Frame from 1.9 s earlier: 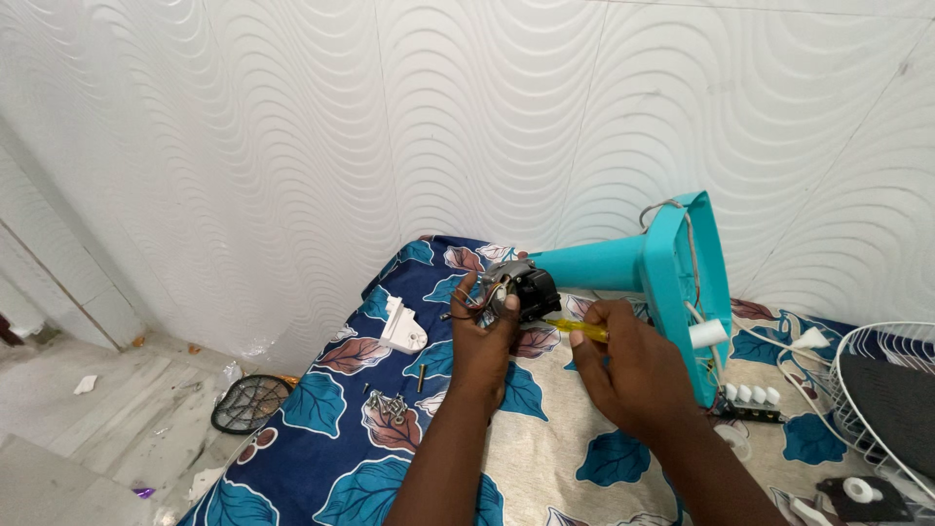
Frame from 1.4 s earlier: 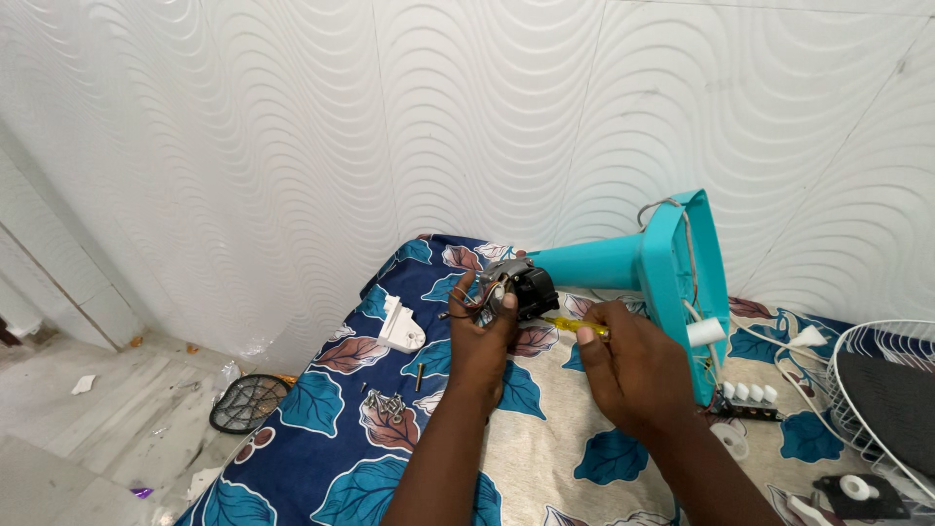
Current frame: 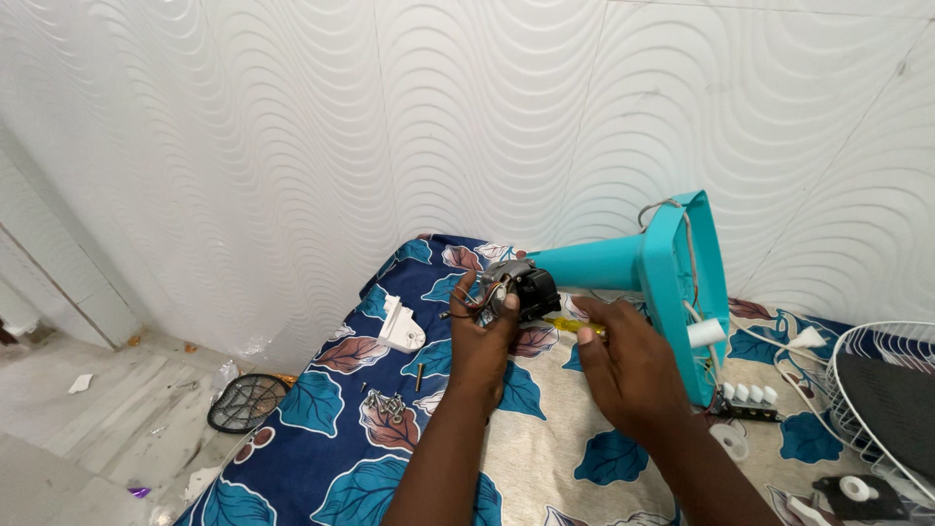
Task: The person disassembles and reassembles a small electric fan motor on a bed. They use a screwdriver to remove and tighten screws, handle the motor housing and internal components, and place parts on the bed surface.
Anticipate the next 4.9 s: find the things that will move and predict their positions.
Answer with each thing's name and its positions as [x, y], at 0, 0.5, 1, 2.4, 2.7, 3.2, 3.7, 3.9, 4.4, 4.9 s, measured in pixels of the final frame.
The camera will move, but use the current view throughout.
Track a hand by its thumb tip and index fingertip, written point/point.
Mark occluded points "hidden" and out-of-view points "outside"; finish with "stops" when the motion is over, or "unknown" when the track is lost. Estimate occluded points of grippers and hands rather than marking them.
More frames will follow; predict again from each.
yellow-handled screwdriver: [576, 326] [578, 331] [571, 335] [575, 344] [577, 342] [580, 342] [568, 342] [561, 340] [574, 344] [569, 342]
left hand: [514, 298]/[480, 273] [514, 299]/[481, 274] [513, 299]/[480, 274] [514, 300]/[488, 277] [515, 302]/[487, 278] [521, 302]/[489, 277] [527, 306]/[492, 279] stops
right hand: [585, 332]/[581, 308] [574, 335]/[607, 349] [562, 345]/[575, 324] [553, 343]/[561, 332] [553, 337]/[569, 331] [572, 353]/[577, 333] [564, 350]/[573, 339] [562, 347]/[572, 354] [571, 351]/[574, 338] [565, 348]/[572, 342]

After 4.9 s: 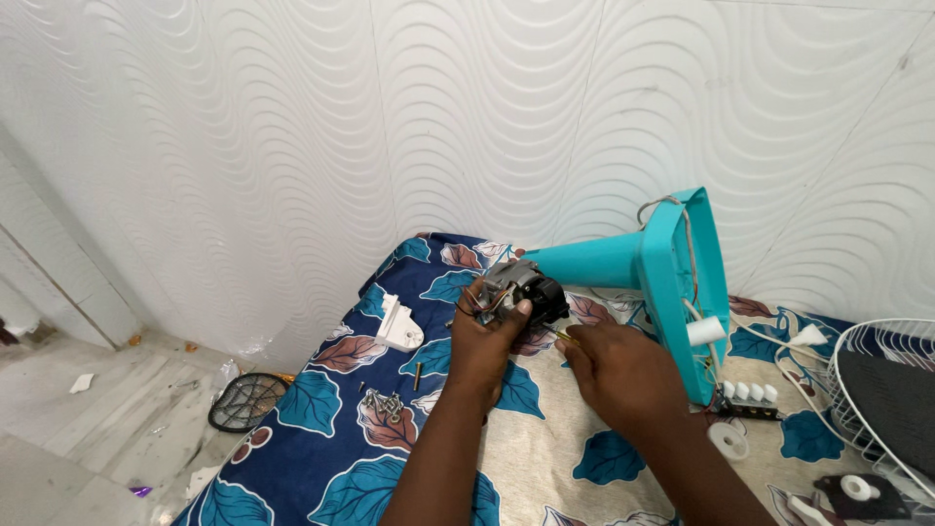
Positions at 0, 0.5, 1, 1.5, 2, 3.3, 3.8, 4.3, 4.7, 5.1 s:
yellow-handled screwdriver: [567, 339] [565, 338] [588, 341] [583, 325] [583, 325] [584, 327] [574, 323] stops
left hand: [528, 304]/[496, 276] [533, 310]/[511, 279] [531, 309]/[498, 277] [534, 313]/[497, 276] [534, 313]/[496, 276] [538, 322]/[508, 280] [535, 319]/[505, 276] [534, 319]/[506, 276] [537, 320]/[510, 278] [533, 313]/[504, 280]
right hand: [562, 345]/[570, 339] [562, 339]/[568, 345] [568, 341]/[578, 332] [573, 335]/[581, 310] [570, 332]/[578, 310] [570, 321]/[574, 323] [569, 332]/[569, 313] [570, 336]/[571, 316] [566, 332]/[570, 316] [560, 326]/[569, 307]

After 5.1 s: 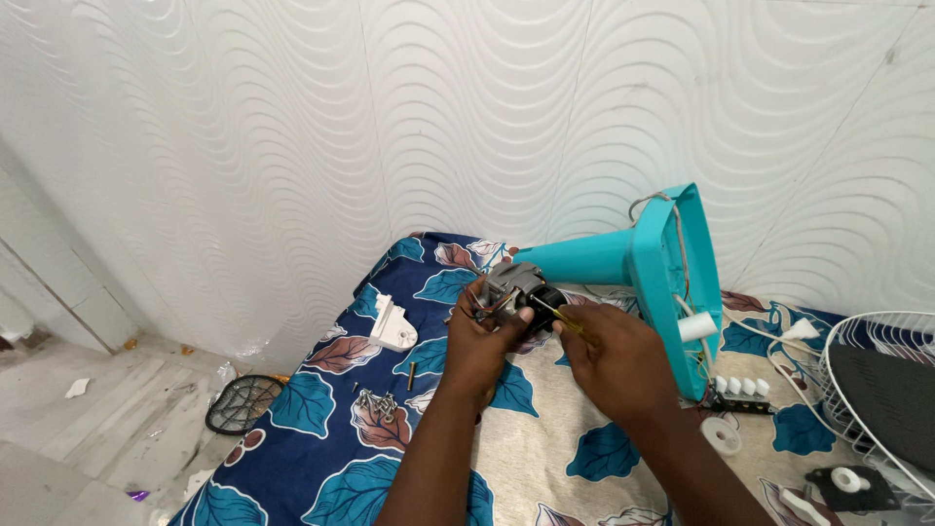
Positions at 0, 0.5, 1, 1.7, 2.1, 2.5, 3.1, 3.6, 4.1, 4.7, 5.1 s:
yellow-handled screwdriver: [570, 323] [579, 336] [569, 336] [553, 333] [557, 337] [565, 341] [571, 338] [570, 338] [555, 332] [568, 338] [585, 344]
left hand: [528, 314]/[499, 280] [512, 296]/[489, 277] [513, 299]/[494, 277] [520, 305]/[493, 281] [525, 312]/[501, 282] [520, 308]/[495, 280] [515, 303]/[489, 282] [515, 305]/[489, 283] [519, 306]/[495, 281] [521, 310]/[504, 283] [520, 306]/[469, 276]
right hand: [555, 327]/[564, 307] [569, 347]/[577, 325] [560, 348]/[564, 325] [559, 343]/[557, 330] [558, 339]/[561, 338] [554, 336]/[560, 342] [558, 342]/[569, 329] [557, 341]/[565, 331] [557, 342]/[562, 339] [561, 333]/[568, 341] [562, 347]/[579, 346]

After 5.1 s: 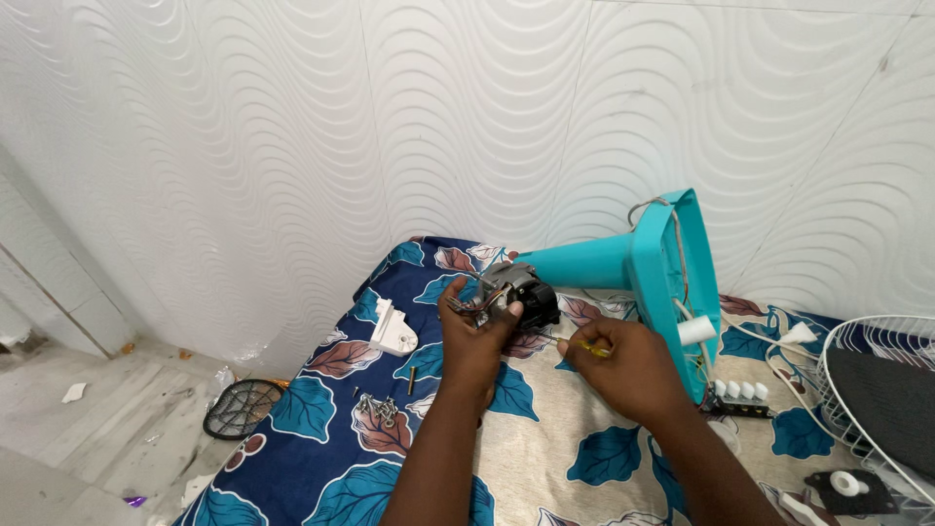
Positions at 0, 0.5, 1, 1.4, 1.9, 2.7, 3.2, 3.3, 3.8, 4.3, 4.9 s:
grey and black fan motor: [516, 295] [509, 300] [508, 300] [501, 305] stops
yellow-handled screwdriver: [583, 345] [563, 355] [552, 363] stops
left hand: [518, 307]/[468, 278] [511, 314]/[444, 271] [504, 309]/[452, 276] [488, 318]/[444, 295] [392, 328]/[385, 328] [364, 398]/[379, 375] [364, 393]/[376, 375] [366, 393]/[376, 374] [369, 379]/[379, 361] [446, 375]/[454, 340] [526, 374]/[508, 348]
right hand: [560, 348]/[576, 347] [545, 362]/[561, 358] [530, 368]/[543, 365] [530, 370]/[545, 365] [527, 371]/[542, 369] [527, 372]/[544, 370] [525, 373]/[543, 370] [525, 373]/[541, 371] [525, 372]/[540, 370] [529, 367]/[539, 366] [528, 377]/[523, 367]

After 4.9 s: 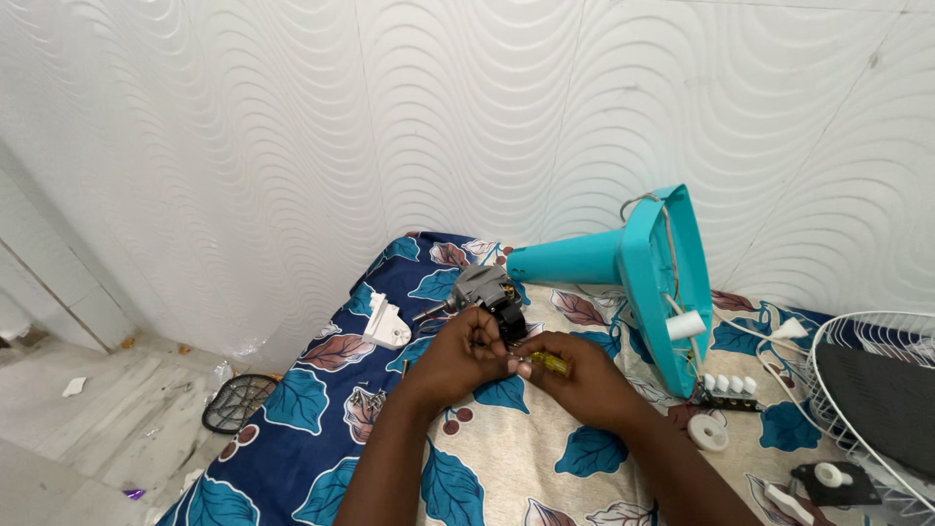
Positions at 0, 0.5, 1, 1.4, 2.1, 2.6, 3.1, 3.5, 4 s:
grey and black fan motor: [489, 298] [489, 298] [495, 299] [492, 295] [497, 296] [485, 289] [512, 301] [518, 309] [520, 310]
yellow-handled screwdriver: [542, 359] [550, 355] [553, 351] [557, 348] [555, 341] [559, 327] [558, 299] [552, 297] [552, 304]
left hand: [517, 367]/[500, 341] [521, 353]/[503, 330] [519, 347]/[486, 306] [519, 327]/[478, 287] [495, 306]/[485, 309] [472, 293]/[467, 302] [516, 312]/[479, 280] [537, 347]/[527, 288] [536, 354]/[526, 294]
right hand: [519, 370]/[515, 360] [523, 362]/[523, 360] [535, 360]/[538, 358] [535, 354]/[540, 351] [533, 343]/[537, 338] [537, 329]/[540, 326] [559, 314]/[558, 310] [555, 318]/[551, 314] [551, 319]/[549, 320]

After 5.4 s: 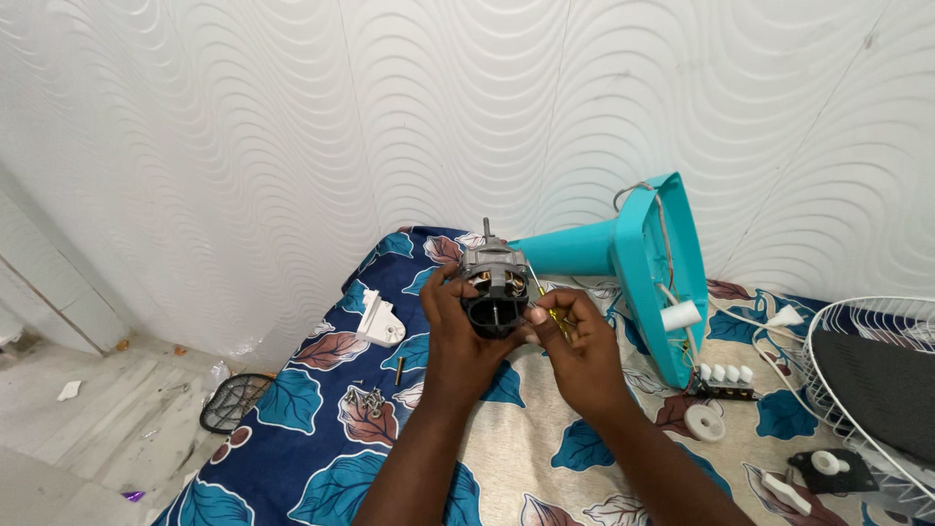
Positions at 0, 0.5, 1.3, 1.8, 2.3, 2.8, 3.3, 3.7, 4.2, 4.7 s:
left hand: [538, 332]/[471, 284] [537, 337]/[470, 284] [539, 340]/[478, 287] stops
right hand: [537, 315]/[537, 307] [533, 318]/[534, 313] [535, 316]/[536, 309] [533, 319]/[534, 308] [534, 317]/[537, 308] [535, 317]/[537, 310] [535, 318]/[533, 308] [532, 312]/[549, 309] [534, 313]/[533, 333] [533, 309]/[527, 334]

